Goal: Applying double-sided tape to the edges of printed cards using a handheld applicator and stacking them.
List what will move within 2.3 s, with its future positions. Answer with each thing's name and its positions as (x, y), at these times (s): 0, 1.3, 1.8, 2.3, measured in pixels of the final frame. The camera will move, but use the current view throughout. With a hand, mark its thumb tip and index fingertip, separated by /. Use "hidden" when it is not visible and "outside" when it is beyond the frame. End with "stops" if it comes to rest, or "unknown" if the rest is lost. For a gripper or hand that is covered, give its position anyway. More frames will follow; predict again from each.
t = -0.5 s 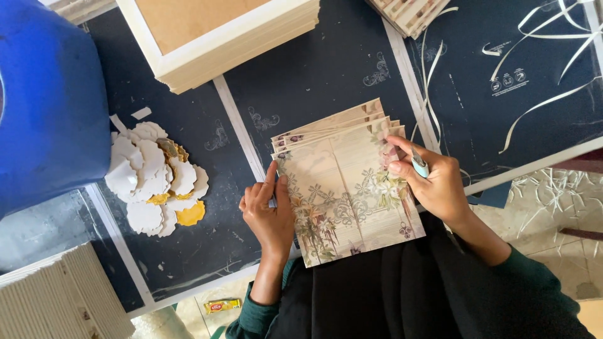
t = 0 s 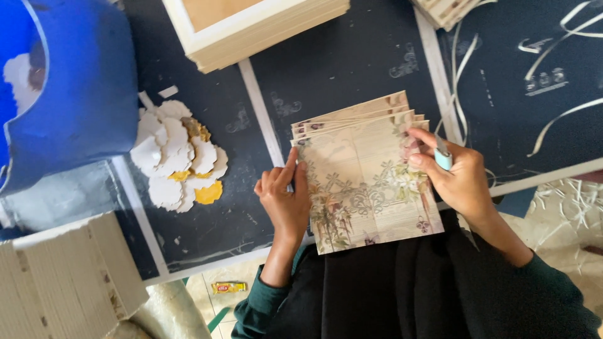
teal-handled craft knife: (442, 156) outside hidden hidden
brown board with white border: (231, 11) (231, 11) (311, 58) (373, 188)
left hand: (303, 167)/(296, 152) (311, 139)/(291, 120) (320, 125)/(333, 113) (336, 174)/(363, 164)
right hand: (410, 156)/(410, 131) outside unknown

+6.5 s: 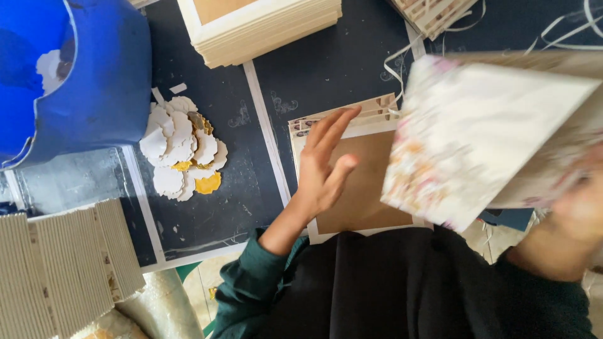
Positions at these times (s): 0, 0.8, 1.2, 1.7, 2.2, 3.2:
teal-handled craft knife: hidden (432, 177) (428, 175) (426, 175) (451, 87) (472, 17)
floral gatefold card: hidden (371, 185) (364, 189) (359, 190) (357, 181) (357, 181)
white tape backing strip: (394, 71) (394, 71) (394, 71) (394, 71) (418, 48) hidden
left hand: (364, 162)/(358, 113) (301, 169)/(292, 147) (302, 170)/(294, 147) (303, 169)/(295, 148) (307, 165)/(298, 147) outside

